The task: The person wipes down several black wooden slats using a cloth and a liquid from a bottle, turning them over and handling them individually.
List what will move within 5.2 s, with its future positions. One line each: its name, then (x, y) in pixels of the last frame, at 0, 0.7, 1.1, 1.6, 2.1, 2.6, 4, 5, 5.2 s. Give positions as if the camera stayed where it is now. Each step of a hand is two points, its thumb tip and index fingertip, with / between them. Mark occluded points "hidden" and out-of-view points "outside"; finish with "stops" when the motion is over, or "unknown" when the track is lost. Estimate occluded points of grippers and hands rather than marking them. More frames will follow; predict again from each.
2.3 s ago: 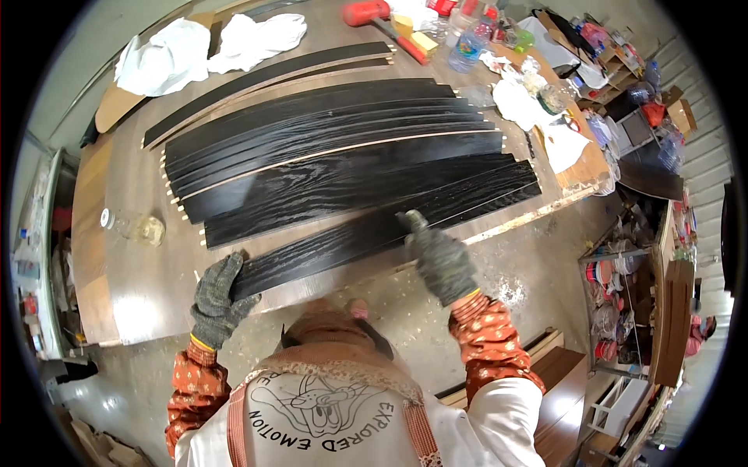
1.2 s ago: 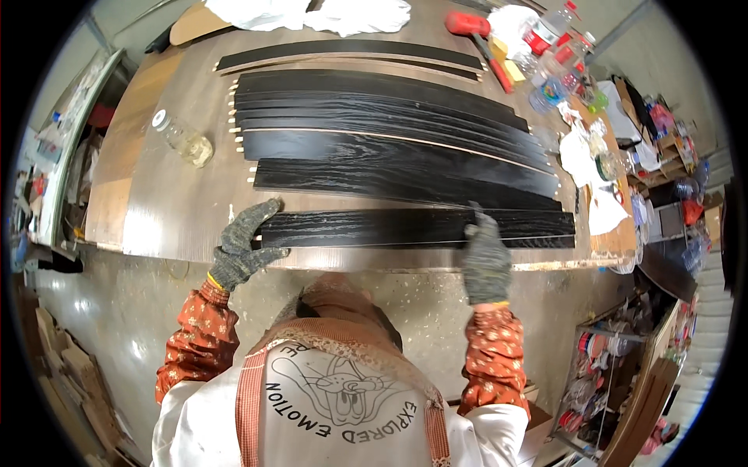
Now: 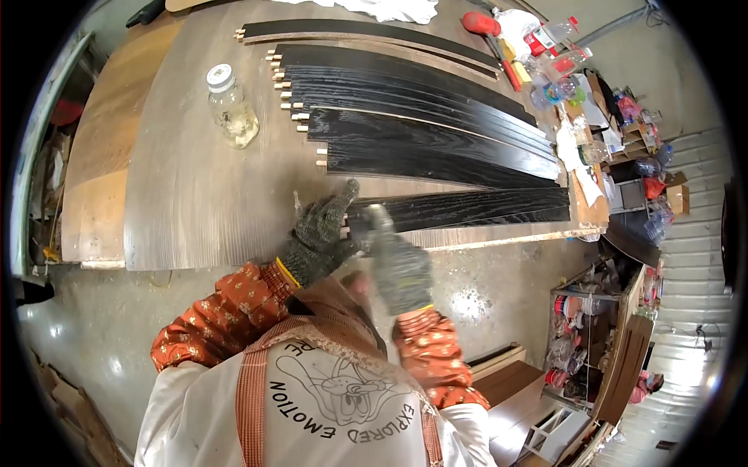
small metal scraper blade: (369, 217) (464, 200) (465, 203) (462, 207) (527, 195) (558, 206) (553, 203) (542, 207) (538, 194)
left hand: (365, 246)/(352, 182) (331, 246)/(328, 198) (326, 248)/(314, 194) (425, 237)/(435, 183) (433, 231)/(443, 187) (426, 231)/(438, 188) (528, 221)/(534, 188) stops
right hand: (388, 240)/(392, 203) (469, 220)/(474, 203) (485, 220)/(489, 201) (483, 215)/(485, 198) (532, 206)/(531, 203) (558, 215)/(563, 202) (556, 212)/(554, 202) (545, 216)/(541, 202) (542, 208)/(536, 199)

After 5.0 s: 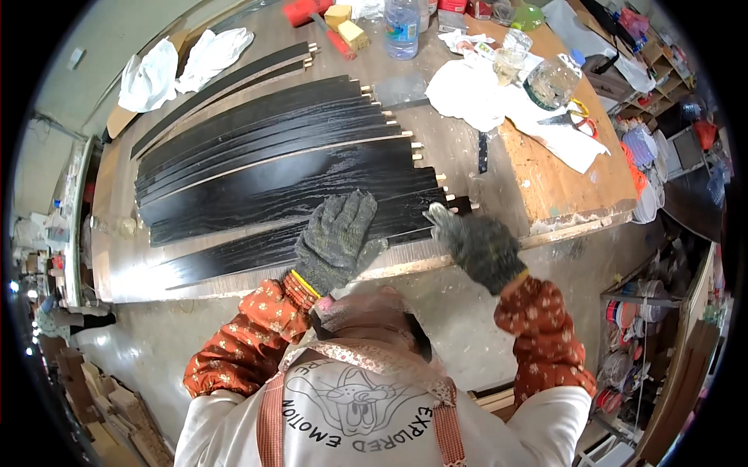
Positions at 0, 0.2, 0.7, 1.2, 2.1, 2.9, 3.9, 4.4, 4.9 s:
small metal scraper blade: (431, 217) (415, 198) (413, 205) (443, 218) (445, 214) (413, 214) (352, 221) (359, 225) (353, 210)
left hand: (380, 242)/(372, 199) (378, 243)/(370, 201) (381, 241)/(371, 199) (380, 240)/(371, 196) (382, 240)/(372, 197) (382, 242)/(370, 198) (213, 282)/(192, 244) (218, 278)/(194, 243) (221, 273)/(195, 238)
right hand: (437, 231)/(430, 208) (423, 221)/(418, 206) (418, 228)/(422, 215) (444, 232)/(450, 213) (448, 229)/(448, 220) (421, 232)/(421, 213) (362, 237)/(363, 222) (375, 229)/(355, 224) (365, 220)/(358, 210)

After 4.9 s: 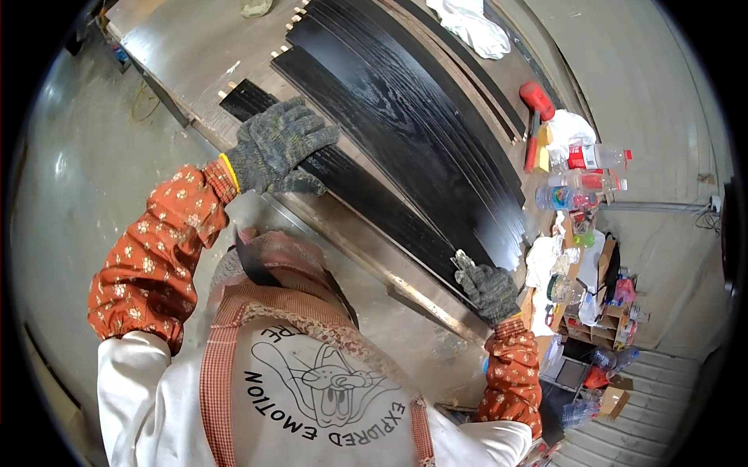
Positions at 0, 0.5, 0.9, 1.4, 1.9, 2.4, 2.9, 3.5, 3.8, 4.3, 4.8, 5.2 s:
clear plastic bottle with white cap: (256, 6) (256, 6) (256, 6) (256, 6) (256, 6) (256, 6) (256, 6) outside outside (152, 40) (152, 74) (163, 84)
small metal scraper blade: (456, 262) (442, 259) (471, 269) (474, 284) (466, 279) (479, 302) (434, 254) (346, 165) (295, 117) (291, 115) (286, 112) (249, 100)
left hand: (315, 186)/(337, 129) (314, 185)/(338, 130) (315, 198)/(345, 149) (317, 211)/(344, 159) (318, 211)/(346, 162) (296, 168)/(330, 115) (269, 5)/outside (257, 10)/outside (209, 12)/outside (169, 71)/(169, 30) (174, 105)/(170, 68) (186, 121)/(180, 79)
right hand: (459, 277)/(457, 264) (441, 272)/(449, 247) (467, 278)/(473, 270) (443, 277)/(455, 274) (448, 274)/(456, 274) (471, 299)/(475, 303) (373, 213)/(380, 213) (257, 135)/(270, 137) (269, 123)/(280, 132) (212, 137)/(216, 140) (279, 129)/(289, 116) (254, 127)/(267, 123)

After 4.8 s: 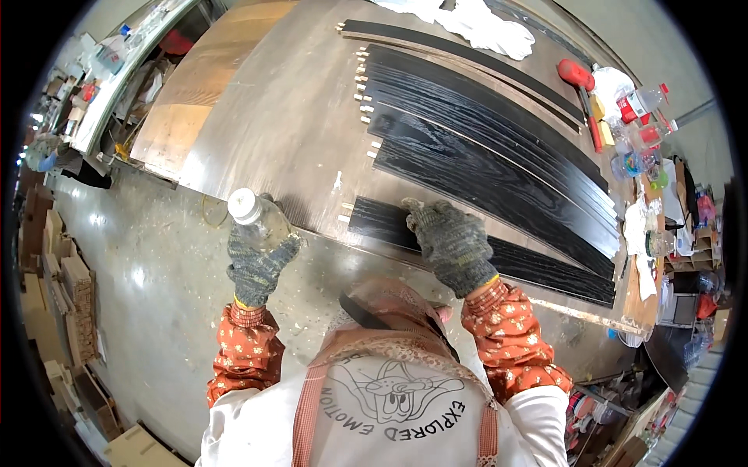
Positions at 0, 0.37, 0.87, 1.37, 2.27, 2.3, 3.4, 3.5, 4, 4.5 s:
clear plastic bottle with white cap: (261, 222) (277, 225) (278, 228) (298, 231) (355, 262) (359, 267) (437, 281) (456, 279) (482, 277) (512, 302)
small metal scraper blade: (407, 205) (361, 203) (406, 222) (390, 212) (481, 241) (470, 237) (606, 298) (609, 298) (625, 265) hidden
small white wiping cloth: (636, 229) (636, 229) (636, 229) (636, 229) (636, 229) (636, 229) (636, 229) (636, 229) (636, 229) (620, 207)
left hand: (291, 234)/(265, 202) (309, 242)/(280, 206) (301, 240)/(284, 215) (321, 249)/(298, 217) (362, 275)/(331, 240) (366, 279)/(335, 244) (407, 289)/(385, 243) (417, 290)/(402, 244) (437, 299)/(417, 249) (476, 317)/(448, 277)
right hand: (411, 224)/(409, 207) (380, 226)/(387, 216) (413, 239)/(404, 222) (408, 245)/(410, 224) (488, 252)/(484, 242) (481, 250)/(479, 236) (598, 305)/(603, 296) (603, 307)/(608, 301) (619, 274)/(628, 261) (618, 212)/(631, 203)

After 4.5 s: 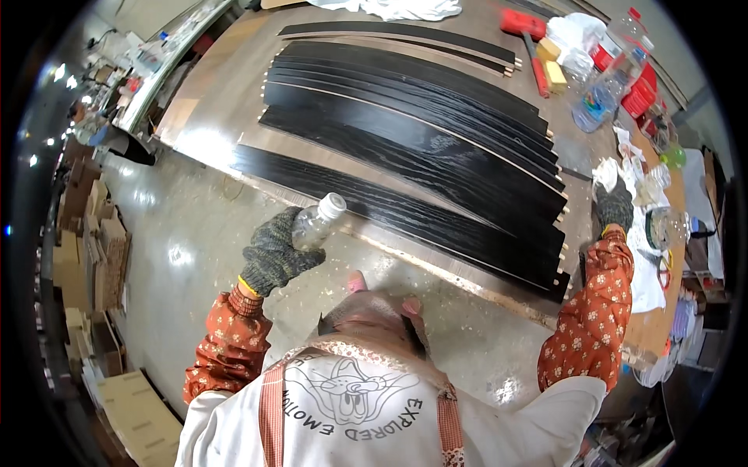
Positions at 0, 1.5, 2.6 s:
clear plastic bottle with white cap: (317, 223) (284, 168) (278, 142)
small white wiping cloth: (608, 177) (510, 232) (494, 224)
left hand: (324, 253)/(301, 208) (266, 196)/(268, 165) (265, 170)/(264, 135)
right hand: (604, 183)/(626, 175) (508, 243)/(522, 217) (497, 226)/(522, 208)

